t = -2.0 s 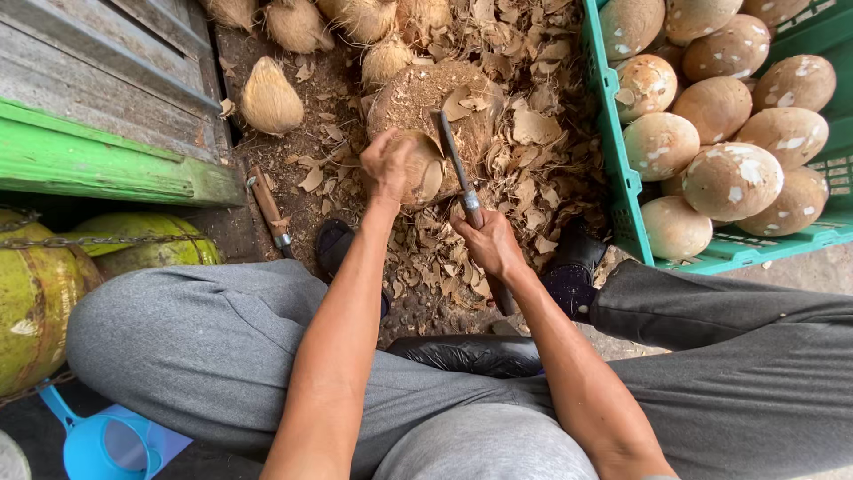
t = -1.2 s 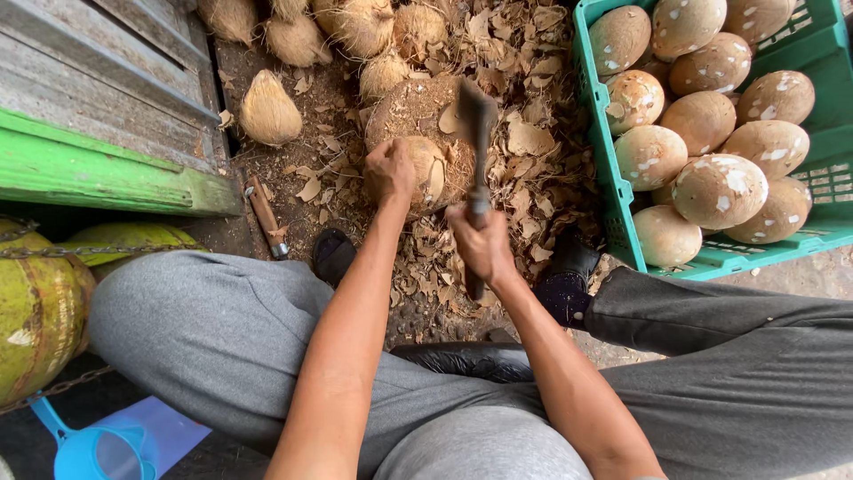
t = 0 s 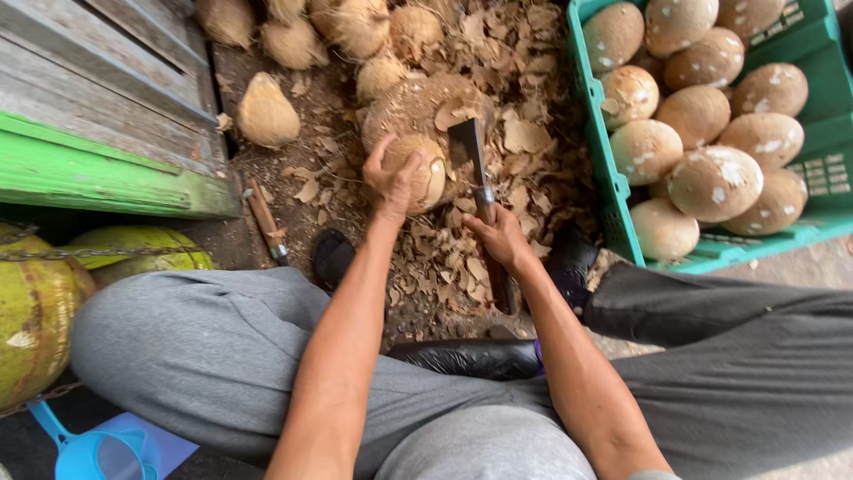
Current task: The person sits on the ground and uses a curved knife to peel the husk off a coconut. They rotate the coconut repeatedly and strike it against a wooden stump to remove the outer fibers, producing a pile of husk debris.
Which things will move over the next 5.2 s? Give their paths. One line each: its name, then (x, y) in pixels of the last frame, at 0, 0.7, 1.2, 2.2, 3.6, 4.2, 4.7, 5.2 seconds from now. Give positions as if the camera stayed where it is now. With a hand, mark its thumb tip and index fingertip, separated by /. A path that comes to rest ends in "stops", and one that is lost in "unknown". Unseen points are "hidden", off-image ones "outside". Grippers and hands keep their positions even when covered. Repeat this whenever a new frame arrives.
cleaver-like knife with dark wooden handle: (485, 203) (482, 184) (492, 174) (468, 202) (496, 188) (496, 187) (472, 200) (483, 197)
left hand: (418, 150)/(395, 130) (395, 138)/(405, 157) (399, 143)/(410, 159) (398, 129)/(406, 157) (413, 149)/(410, 149) (398, 138)/(405, 160) (400, 138)/(408, 150) (421, 155)/(410, 141)
right hand: (466, 218)/(476, 224) (462, 200)/(473, 228) (463, 198)/(476, 226) (451, 213)/(466, 237) (475, 200)/(488, 222) (460, 201)/(471, 227) (454, 217)/(465, 232) (463, 209)/(475, 224)

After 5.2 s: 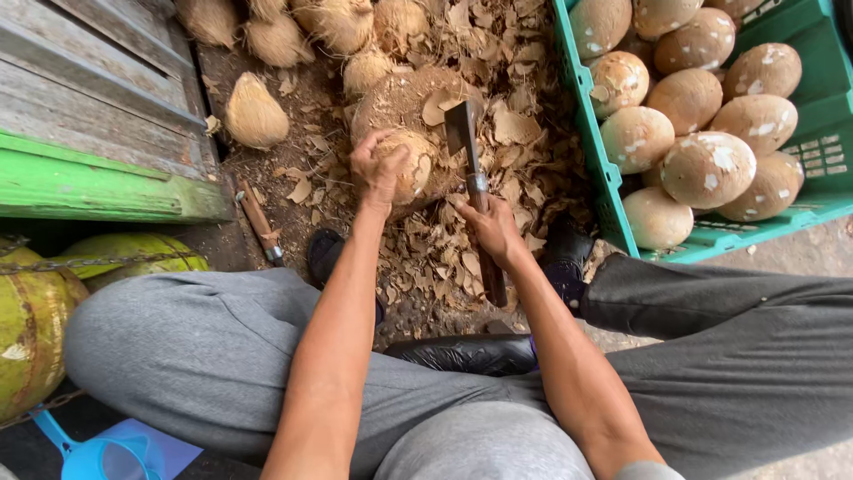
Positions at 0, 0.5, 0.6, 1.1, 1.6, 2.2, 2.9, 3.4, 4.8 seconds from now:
cleaver-like knife with dark wooden handle: (477, 189) (465, 185) (483, 169) (485, 171) (463, 186) (474, 186) (501, 172) (450, 189) (496, 162)
left hand: (413, 150)/(401, 137) (396, 127)/(403, 136) (395, 129)/(401, 140) (396, 133)/(401, 146) (397, 134)/(400, 147) (397, 134)/(387, 143) (391, 128)/(392, 140) (395, 117)/(389, 131) (400, 130)/(396, 138)
right hand: (458, 203)/(471, 217) (441, 195)/(463, 216) (459, 185)/(473, 212) (453, 195)/(464, 223) (445, 201)/(455, 223) (459, 204)/(470, 214) (461, 185)/(468, 213) (440, 196)/(449, 220) (463, 193)/(475, 216)

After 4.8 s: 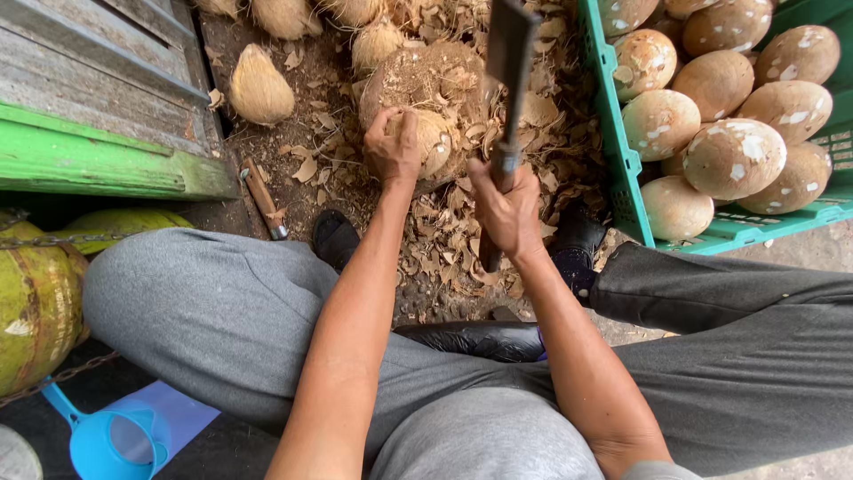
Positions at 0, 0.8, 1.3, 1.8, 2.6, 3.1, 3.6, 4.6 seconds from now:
cleaver-like knife with dark wooden handle: (507, 149) (477, 179) (498, 151) (495, 181) (492, 175) (479, 175) (474, 173) (482, 166)
right hand: (472, 181)/(483, 206) (459, 193)/(474, 214) (465, 188)/(476, 212) (476, 194)/(485, 202) (460, 178)/(472, 206) (455, 182)/(470, 208) (457, 192)/(470, 211) (459, 172)/(477, 193)

